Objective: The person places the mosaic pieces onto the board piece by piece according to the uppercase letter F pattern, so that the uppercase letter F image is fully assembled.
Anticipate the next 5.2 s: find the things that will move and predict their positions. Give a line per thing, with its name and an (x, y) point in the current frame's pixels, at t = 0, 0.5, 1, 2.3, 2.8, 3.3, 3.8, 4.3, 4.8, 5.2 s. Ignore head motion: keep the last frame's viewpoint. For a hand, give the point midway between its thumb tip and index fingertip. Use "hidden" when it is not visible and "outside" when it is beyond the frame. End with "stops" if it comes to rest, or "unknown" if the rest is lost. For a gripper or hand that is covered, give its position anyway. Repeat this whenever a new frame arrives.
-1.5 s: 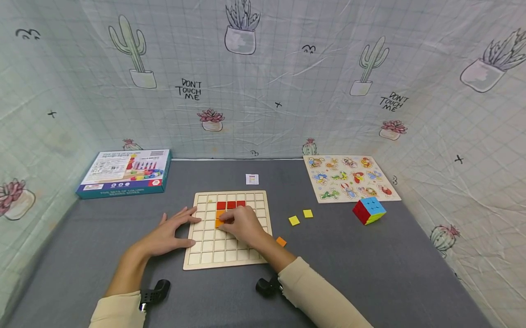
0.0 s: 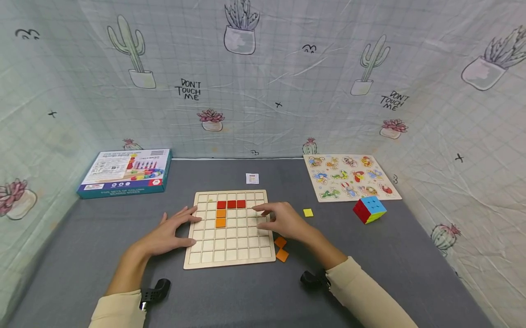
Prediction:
orange square mosaic tile: (280, 241) (280, 241) (280, 241) (285, 240) (272, 228) (243, 229) (223, 231) (219, 233) stops
right hand: (253, 219) (273, 231) (275, 241) (281, 243) (268, 229) (240, 229) (219, 232) (215, 234) stops

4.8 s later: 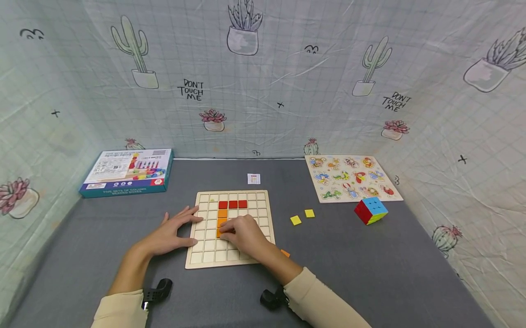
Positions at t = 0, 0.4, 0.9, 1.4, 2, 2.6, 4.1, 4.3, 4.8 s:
orange square mosaic tile: (285, 253) (285, 253) (285, 253) (285, 253) (285, 253) (285, 253) (290, 243) (287, 239) (272, 236)
right hand: (216, 234) (216, 235) (217, 236) (218, 236) (242, 219) (279, 234) (282, 247) (281, 243) (270, 238)

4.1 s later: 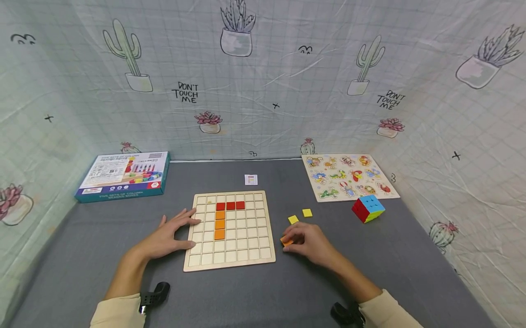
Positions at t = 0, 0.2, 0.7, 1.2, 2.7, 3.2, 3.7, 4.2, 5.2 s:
orange square mosaic tile: (288, 243) (284, 239) (270, 236) (248, 243) (218, 246) stops
right hand: (280, 248) (279, 243) (268, 238) (246, 246) (216, 248) (216, 249) unknown

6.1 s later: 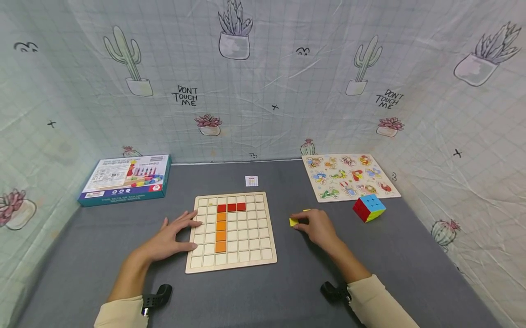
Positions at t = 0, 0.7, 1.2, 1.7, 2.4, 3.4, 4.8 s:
yellow square mosaic tile: (293, 221) (288, 218) (275, 221) (252, 223) (233, 224) stops
right hand: (291, 223) (286, 219) (274, 222) (251, 224) (232, 224) (229, 227) (248, 223)

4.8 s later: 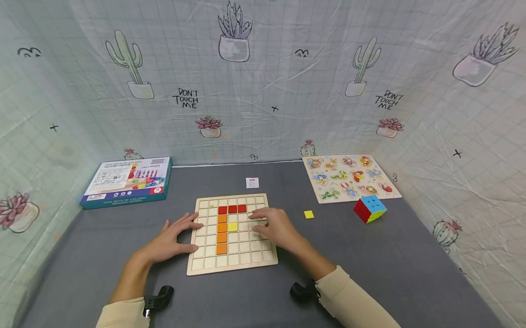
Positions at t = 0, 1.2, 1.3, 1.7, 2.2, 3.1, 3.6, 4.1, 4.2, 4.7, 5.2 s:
yellow square mosaic tile: (309, 214) (309, 215) (308, 215) (307, 215) (293, 215) (248, 224) (243, 226) stops
right hand: (249, 225) (307, 216) (306, 217) (305, 217) (291, 217) (246, 223) (240, 226) stops

